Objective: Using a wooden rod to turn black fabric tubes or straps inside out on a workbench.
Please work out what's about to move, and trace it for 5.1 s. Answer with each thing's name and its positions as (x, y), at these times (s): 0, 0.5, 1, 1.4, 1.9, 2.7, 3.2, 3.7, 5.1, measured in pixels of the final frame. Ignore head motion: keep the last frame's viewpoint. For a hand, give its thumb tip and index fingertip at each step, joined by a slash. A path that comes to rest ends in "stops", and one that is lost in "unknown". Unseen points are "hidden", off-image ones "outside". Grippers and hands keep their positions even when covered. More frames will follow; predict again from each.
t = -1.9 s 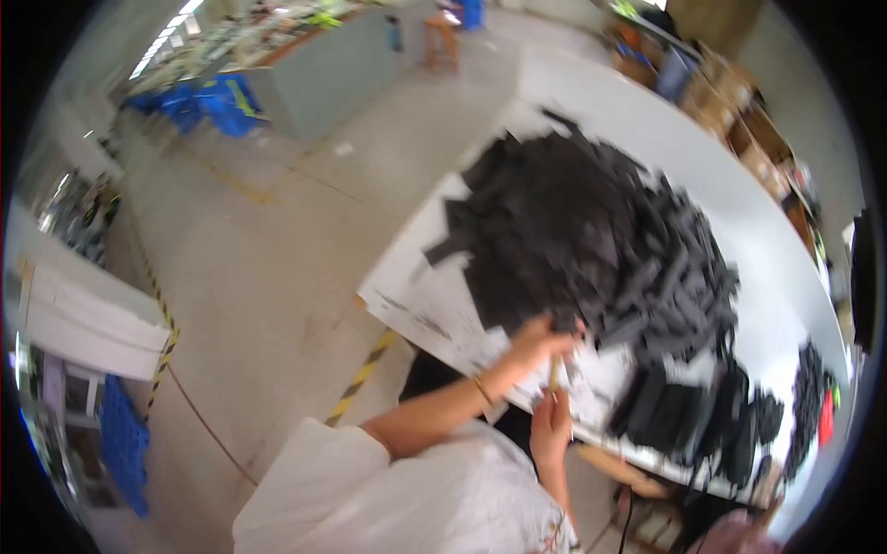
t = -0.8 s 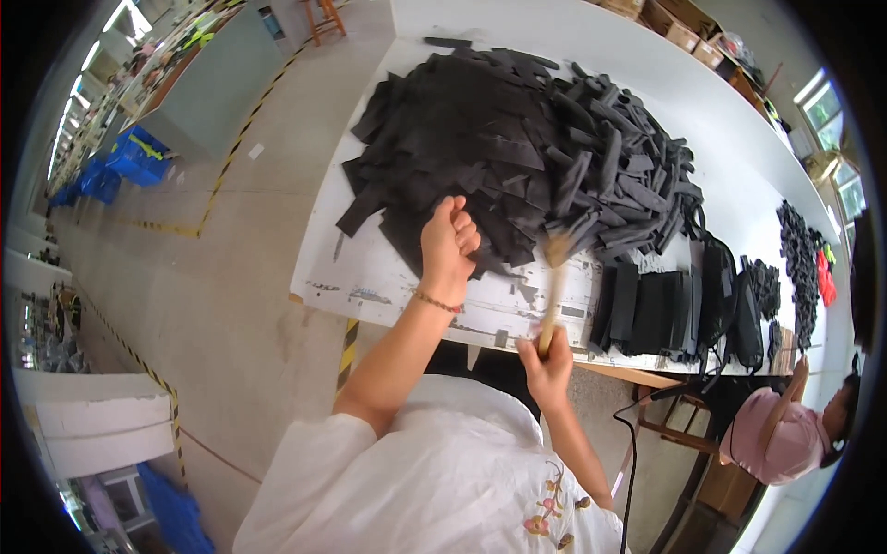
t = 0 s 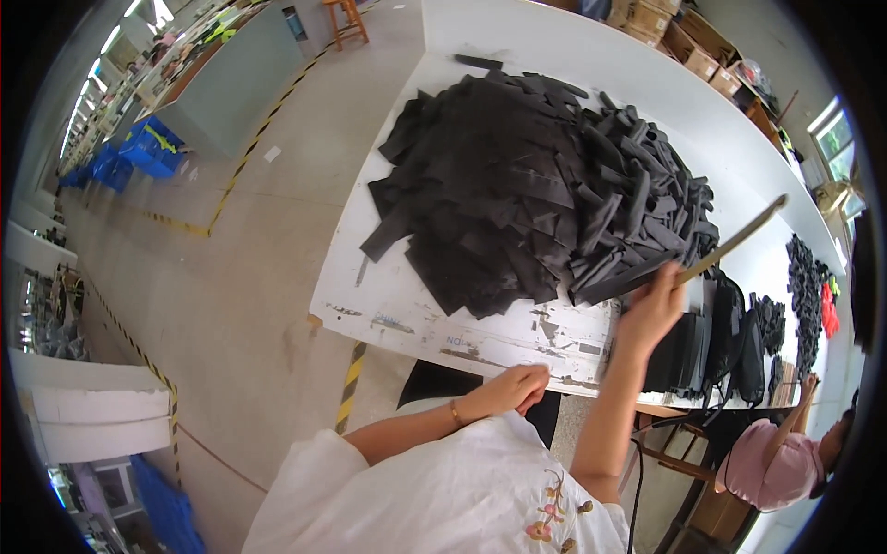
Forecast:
wooden rod: (728, 244) (595, 226) (496, 335) (512, 339) (509, 299) (495, 351) (584, 303) (654, 250) (522, 270)
black fabric tube: (384, 235) (394, 228) (431, 248) (489, 285) (510, 306) (480, 273) (529, 310) (578, 322) hidden
left hand: (546, 376)/(534, 395) (388, 245)/(381, 239) (444, 246)/(442, 258) (491, 263)/(482, 275) (509, 298)/(524, 305) (481, 244)/(490, 255) (505, 242)/(514, 252) (565, 336)/(557, 354) (383, 220)/(376, 221)
right hand: (671, 264)/(661, 264) (590, 284)/(592, 275) (530, 387)/(534, 374) (524, 385)/(525, 372) (519, 359)/(512, 347) (513, 408)/(510, 410) (545, 355)/(552, 357) (606, 304)/(603, 318) (547, 328)/(538, 325)

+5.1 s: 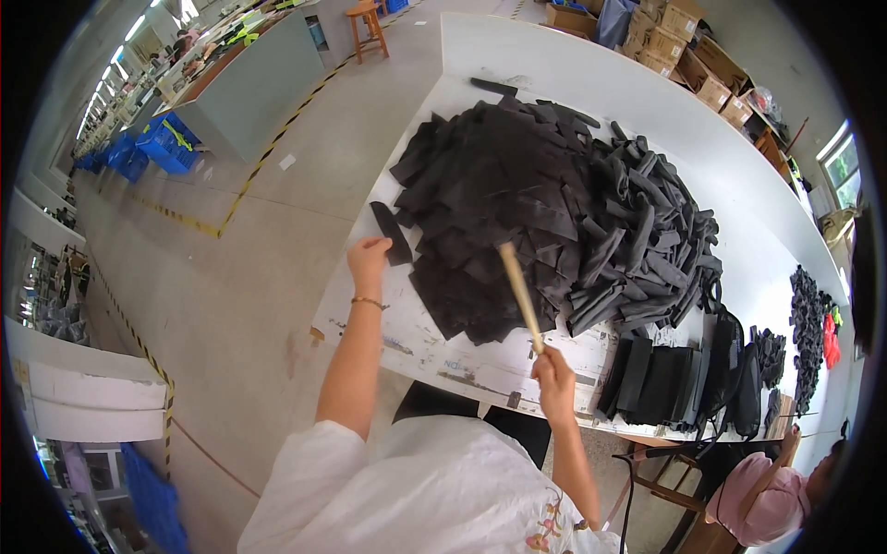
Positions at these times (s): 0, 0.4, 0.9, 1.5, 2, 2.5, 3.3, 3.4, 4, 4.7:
wooden rod: (523, 298) (480, 340) (494, 300) (487, 360) (544, 380) (562, 311) (612, 317) (606, 322) (545, 382) (528, 384)
black fabric tube: (392, 233) (414, 250) (496, 310) (485, 322) (476, 309) (543, 379) hidden hidden hidden hidden
black fabric tube: hidden hidden hidden hidden hidden hidden (505, 290) (505, 291) (513, 315) (510, 308)
left hand: (389, 239)/(383, 240) (427, 255)/(408, 250) (499, 343)/(500, 337) (490, 295)/(502, 295) (458, 239)/(468, 238) (545, 396)/(546, 401) (519, 295)/(517, 300) (519, 294)/(517, 301) (503, 306)/(497, 309) (492, 301)/(492, 310)
right hand: (543, 356)/(535, 353) (518, 393)/(517, 379) (508, 364)/(510, 350) (494, 398)/(495, 387) (529, 433)/(531, 422) (558, 361)/(562, 369) (597, 363)/(588, 361) (593, 373)/(585, 370) (556, 432)/(557, 424) (541, 436)/(545, 428)

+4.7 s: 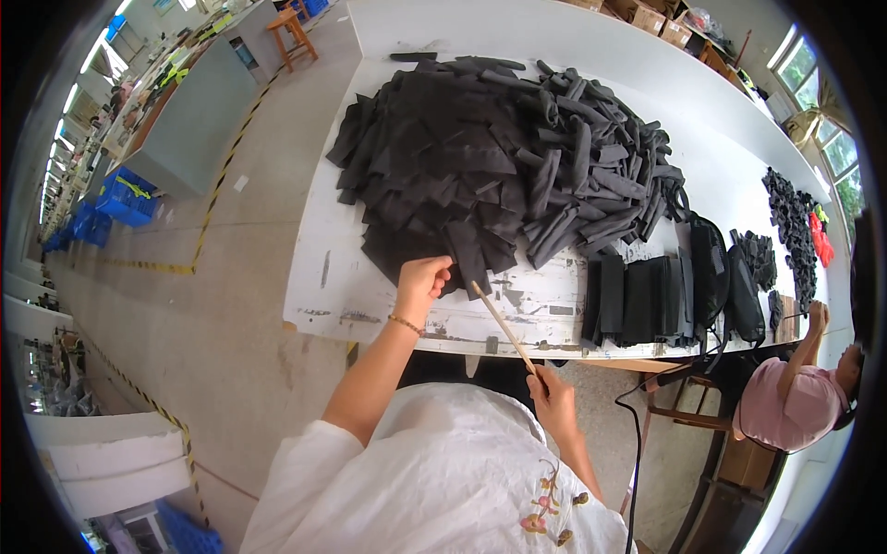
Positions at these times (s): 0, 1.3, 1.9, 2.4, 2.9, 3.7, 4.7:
wooden rod: (504, 330) (491, 321) (487, 333) (486, 351) (466, 232) (718, 92) (514, 343)
black fabric tube: (467, 258) (472, 286) (469, 290) (448, 276) (476, 288) (607, 129) hidden
left hand: (447, 255)/(450, 265) (493, 320)/(483, 322) (478, 279)/(492, 281) (436, 239)/(452, 241) (449, 243)/(462, 244) (492, 337)/(489, 354) (456, 252)/(452, 266)
right hand: (531, 379)/(533, 370) (508, 354)/(498, 347) (493, 353)/(489, 354) (517, 415)/(517, 418) (480, 304)/(487, 297) (658, 125)/(642, 131) (546, 392)/(543, 385)

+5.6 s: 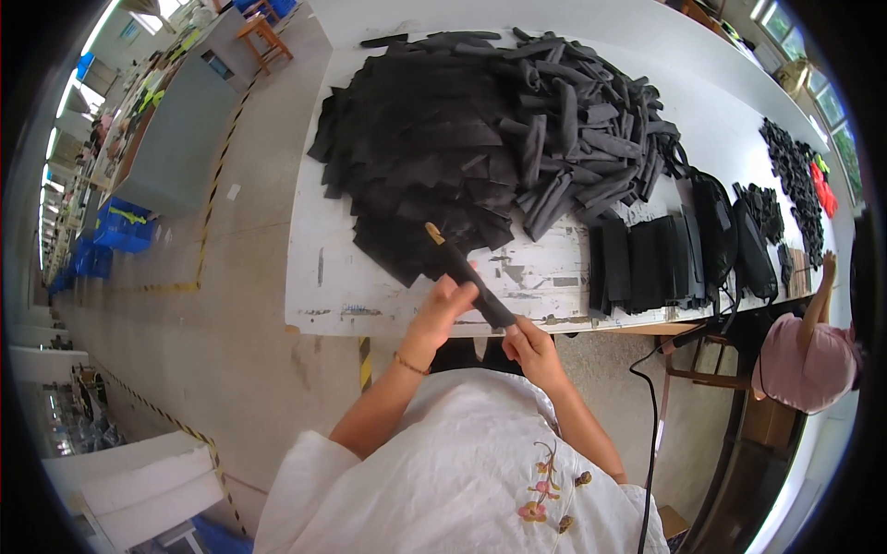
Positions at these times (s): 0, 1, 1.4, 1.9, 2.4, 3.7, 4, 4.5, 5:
wooden rod: (471, 280) (478, 326) (509, 248) (516, 188) (647, 66) (535, 319) (517, 290) (478, 276) (487, 328)
black fabric tube: (474, 285) (427, 257) (473, 291) (511, 280) (562, 57) hidden hidden hidden hidden
black fabric tube: hidden hidden hidden hidden hidden (501, 260) (515, 285) (476, 279) (440, 262)
left hand: (478, 283)/(486, 280) (417, 223)/(430, 238) (430, 233)/(441, 249) (513, 294)/(515, 313) (483, 263)/(488, 271) (497, 245)/(487, 260) (524, 307)/(512, 314) (481, 267)/(492, 266) (422, 215)/(433, 213)
right hand: (511, 327)/(501, 323) (517, 381)/(513, 382) (499, 331)/(508, 316) (526, 263)/(530, 275) (623, 123)/(612, 124) (558, 373)/(558, 371) (539, 344)/(537, 337) (502, 338)/(495, 341) (521, 386)/(517, 385)

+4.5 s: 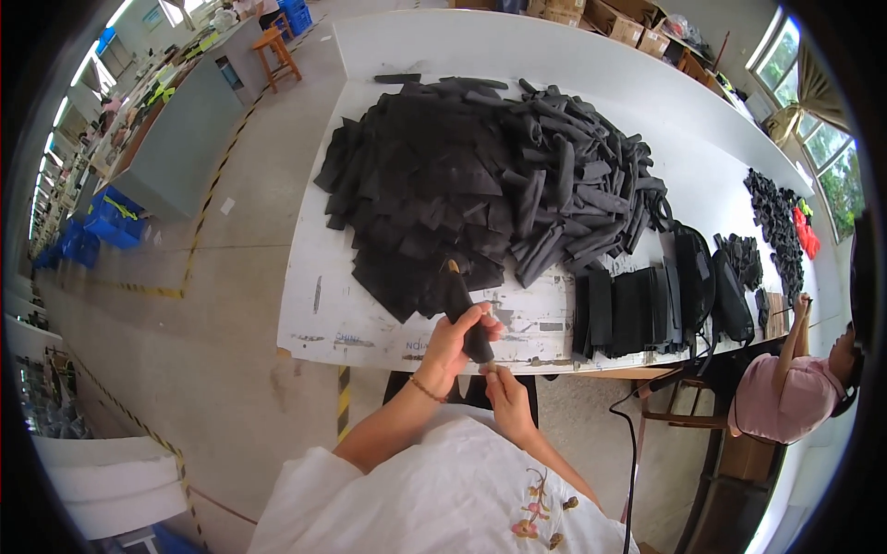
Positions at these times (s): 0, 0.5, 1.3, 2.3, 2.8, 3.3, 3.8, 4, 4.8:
wooden rod: (471, 316) (475, 365) (530, 311) (576, 273) (619, 251) (583, 192) (627, 107) (686, 129) (542, 132)
black fabric tube: (470, 319) (437, 299) (534, 351) (522, 352) (529, 332) (474, 298) (574, 182) hidden hidden
heap of rounded dark fabric tubes: (582, 180) (582, 180) (582, 180) (582, 180) (582, 180) (582, 180) (582, 180) (582, 180) (594, 161)
heap of flat black fabric pieces: (419, 191) (419, 191) (419, 191) (419, 191) (419, 191) (419, 191) (419, 191) (419, 191) (430, 176)
left hand: (476, 307)/(486, 307) (424, 254)/(434, 253) (498, 345)/(500, 342) (507, 334)/(518, 301) (514, 350)/(515, 352) (458, 318)/(472, 327) (432, 207)/(439, 187) (447, 154)/(453, 140) (476, 168)/(488, 144)
right hand: (491, 375)/(483, 378) (506, 421)/(502, 420) (523, 368)/(535, 359) (551, 355)/(554, 346) (558, 311)/(555, 313) (535, 253)/(518, 248) (599, 160)/(596, 157) (651, 162)/(653, 157) (548, 163)/(553, 139)

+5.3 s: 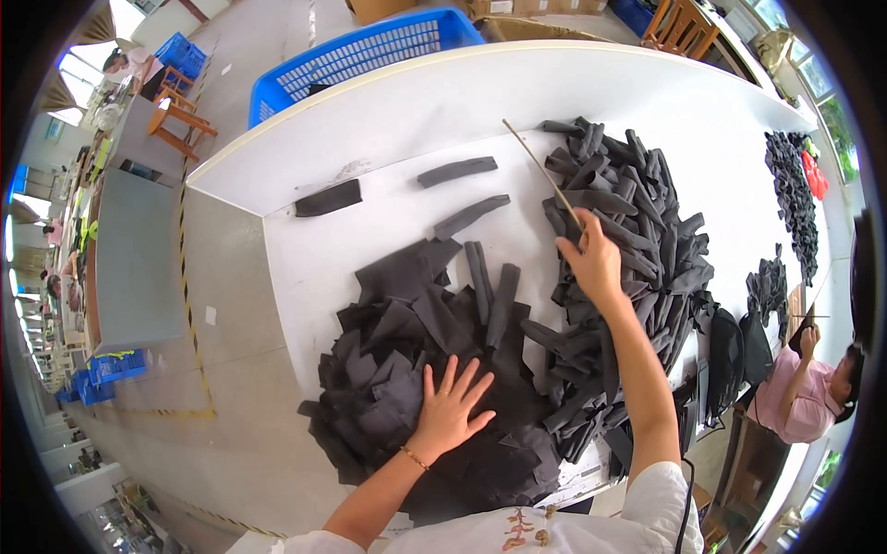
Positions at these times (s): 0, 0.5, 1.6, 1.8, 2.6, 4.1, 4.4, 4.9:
wooden rod: (543, 173) (561, 205) (581, 295) (552, 324) (505, 411) (548, 331) (678, 249) (618, 309)
black fabric tube: (327, 198) (327, 198) (497, 343) (507, 371) (461, 350) (514, 395) (576, 372) hidden
heap of rounded dark fabric tubes: (624, 256) (625, 252) (631, 285) stops
left hand: (493, 412)/(490, 374) (369, 245)/(367, 238) (491, 372)/(483, 361) (494, 364)/(520, 369) (475, 364)/(487, 359) (490, 402)/(499, 398) (538, 440)/(536, 451) (522, 318)/(512, 309)
right hand: (560, 245)/(576, 217) (544, 250)/(561, 239) (543, 376)/(541, 379) (530, 406)/(527, 410) (527, 460)/(516, 455) (524, 412)/(528, 421) (622, 322)/(613, 336) (598, 377)/(587, 374)

